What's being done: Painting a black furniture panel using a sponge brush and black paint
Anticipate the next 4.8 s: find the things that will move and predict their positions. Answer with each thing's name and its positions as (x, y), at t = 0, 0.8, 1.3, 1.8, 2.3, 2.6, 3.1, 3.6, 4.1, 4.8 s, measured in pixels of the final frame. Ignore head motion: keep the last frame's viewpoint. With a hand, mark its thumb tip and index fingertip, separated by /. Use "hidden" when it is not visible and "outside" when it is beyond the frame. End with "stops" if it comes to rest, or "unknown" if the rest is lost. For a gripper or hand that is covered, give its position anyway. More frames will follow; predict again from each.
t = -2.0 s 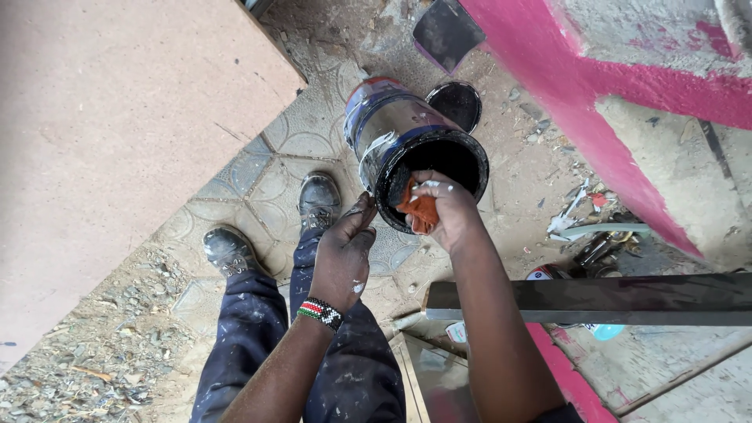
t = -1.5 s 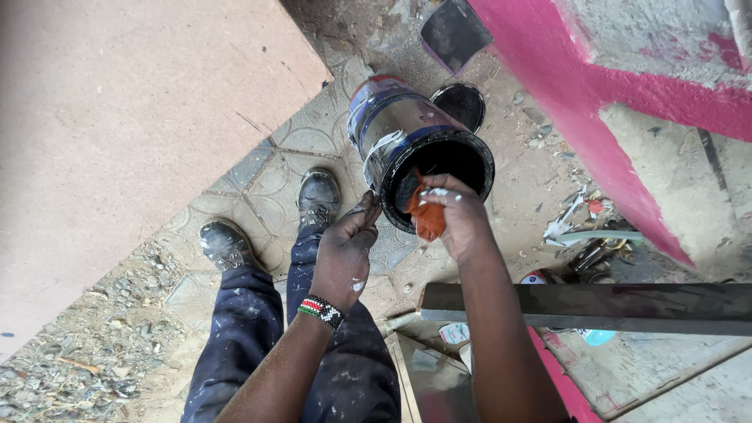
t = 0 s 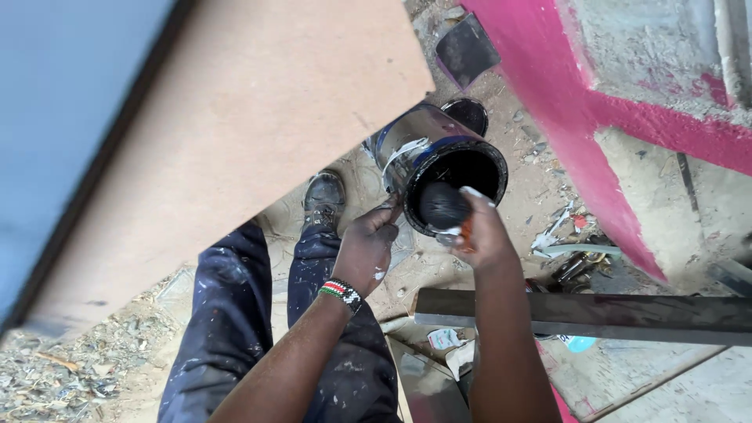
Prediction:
orange cloth sponge pad with black tip: (448, 214) outside outside outside hidden outside outside outside hidden outside
right hand: (457, 185)/(450, 201) outside outside outside unknown

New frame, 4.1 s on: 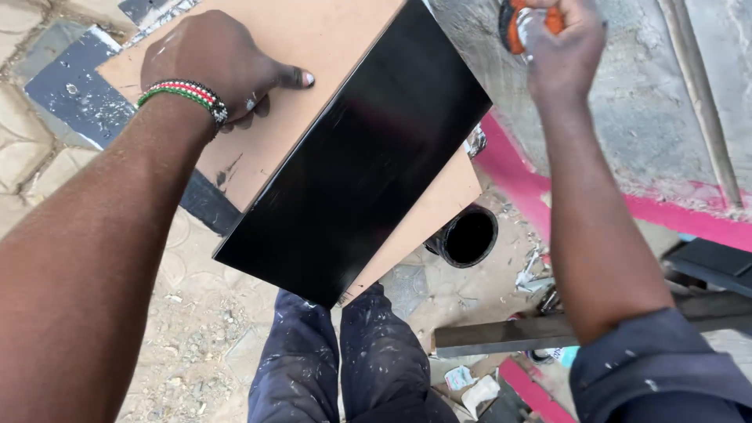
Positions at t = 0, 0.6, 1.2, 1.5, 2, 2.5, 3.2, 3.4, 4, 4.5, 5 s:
orange cloth sponge pad with black tip: (526, 24) (503, 77) (311, 350) (460, 84) (382, 28) (181, 323) (349, 333) (380, 335) outside (532, 110) (560, 62)
left hand: (312, 77)/(258, 114) (274, 49)/(224, 107) (171, 91)/(206, 114) (150, 280)/(188, 300) (134, 314)/(184, 309) (70, 388)/(130, 367) (184, 409)/(215, 393) (243, 405)/(278, 385) (438, 288)/(434, 265) (414, 279)/(411, 261) (236, 319)/(254, 294)
right hand: (530, 23)/outside (506, 85)/(509, 96) (310, 351)/(314, 347) (467, 71)/(457, 61) (363, 10)/(378, 19) (173, 315)/(193, 327) (341, 295)/(347, 291) (383, 335)/(365, 315) outside (520, 87)/(519, 104) (567, 66)/(540, 60)

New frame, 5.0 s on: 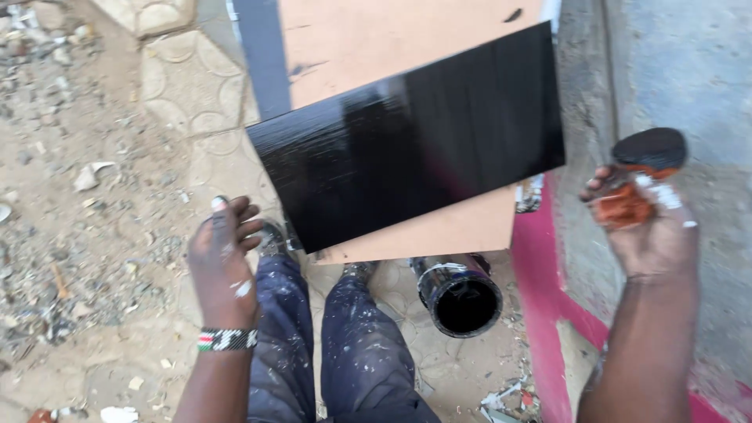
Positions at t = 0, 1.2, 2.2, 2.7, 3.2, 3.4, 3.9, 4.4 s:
orange cloth sponge pad with black tip: (637, 176) (623, 199) outside outside outside (437, 398) (463, 295) (460, 286)
black rectangular furniture panel: (411, 139) (394, 217) outside hidden (75, 306) (216, 140) (363, 108) (369, 111)
left hand: (221, 202)/(249, 201) (227, 254)/(242, 223) outside unknown
right hand: (641, 182)/(618, 166) (635, 195)/(601, 182) outside outside outside outside/(452, 372) (476, 302)/(473, 269) (478, 287)/(473, 259)

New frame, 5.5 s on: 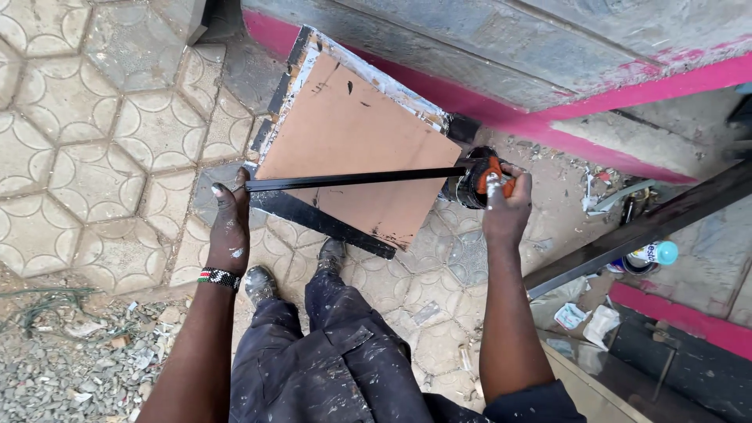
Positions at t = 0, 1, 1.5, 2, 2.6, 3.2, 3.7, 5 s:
orange cloth sponge pad with black tip: (489, 177) (271, 176) (356, 176) (491, 204) (487, 215) (578, 242) (385, 234) (255, 308)
black rectangular furniture panel: (356, 179) (355, 174) (328, 175) (352, 183) (355, 191) (336, 176) (136, 227) (134, 203)
left hand: (212, 187)/(238, 170) (223, 191)/(252, 167) (211, 191)/(246, 163) (198, 203)/(244, 175) (208, 221)/(234, 189) (1, 267)/(66, 209) outside outside/(50, 77)
right hand: (492, 181)/(501, 167) (273, 176)/(274, 170) (350, 182)/(358, 161) (497, 196)/(481, 194) (492, 208)/(488, 200) (586, 235)/(566, 211) (387, 230)/(384, 215) (264, 303)/(251, 303)

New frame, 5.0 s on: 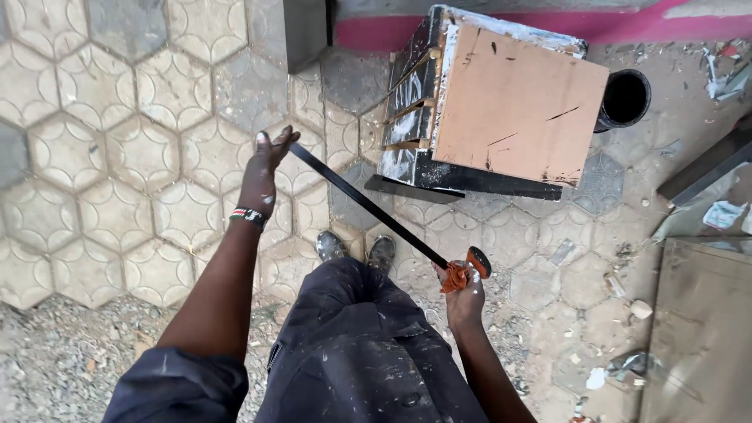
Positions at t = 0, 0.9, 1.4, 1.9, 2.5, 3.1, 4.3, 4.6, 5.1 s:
orange cloth sponge pad with black tip: (464, 270) (348, 195) (359, 172) (366, 172) (362, 175) (368, 210) (492, 323) (633, 415) (661, 224)
black rectangular furniture panel: (368, 206) (370, 63) (377, 59) (385, 66) (382, 93) (414, 99) stops
black rectangular furniture panel: (411, 190) (411, 190) (411, 190) hidden hidden hidden (476, 245) (589, 271) (533, 145)
left hand: (262, 134)/(289, 126) (381, 55)/(382, 65) (388, 26)/(390, 40) (391, 32)/(390, 42) (387, 40)/(390, 43) (355, 193)/(348, 194) (484, 250)/(473, 248) (588, 267)/(571, 257) (581, 161)/(560, 170)
right hand: (470, 264)/(460, 267) (355, 191)/(353, 192) (362, 171)/(366, 169) (368, 171)/(371, 169) (366, 174)/(369, 172) (366, 210)/(371, 202) (483, 310)/(482, 324) (622, 394)/(628, 367) (651, 207)/(656, 192)

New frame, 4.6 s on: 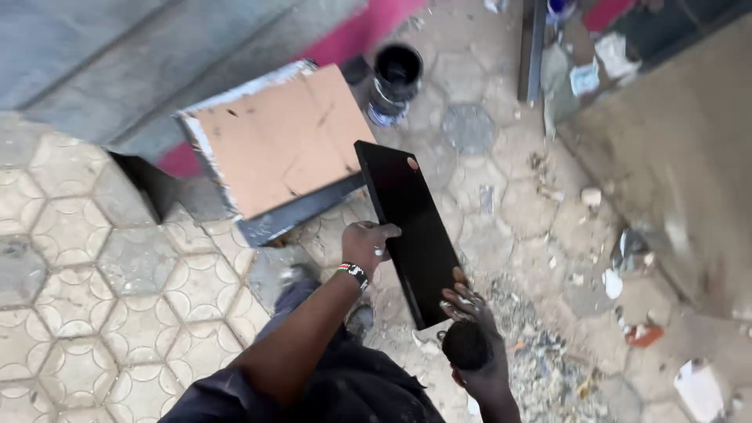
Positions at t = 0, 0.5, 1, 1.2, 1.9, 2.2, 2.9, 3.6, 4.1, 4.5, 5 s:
orange cloth sponge pad with black tip: (465, 349) (416, 161) (371, 77) (366, 60) (339, 35) (342, 41) (307, 44) (344, 68) (429, 73) (410, 85) (403, 88)
black rectangular furniture panel: (411, 233) (305, 169) (319, 169) (325, 163) (316, 143) (325, 142) (322, 151) (327, 169) (316, 219) stops
left hand: (400, 232)/(377, 235) (315, 161)/(322, 175) (321, 143)/(335, 149) (324, 130)/(335, 137) (277, 179)/(285, 199) (294, 176)/(279, 180) (278, 205)/(305, 213) (330, 193)/(334, 207) (411, 96)/(414, 94) (433, 93)/(432, 93) (421, 99)/(422, 100)
right hand: (443, 336)/(440, 305) (398, 155)/(393, 141) (344, 79)/(355, 83) (347, 76)/(351, 69) (323, 46)/(313, 34) (322, 46)/(324, 37) (296, 57)/(302, 57) (344, 77)/(345, 77) (422, 63)/(424, 71) (409, 83)/(407, 83) (403, 86)/(402, 89)

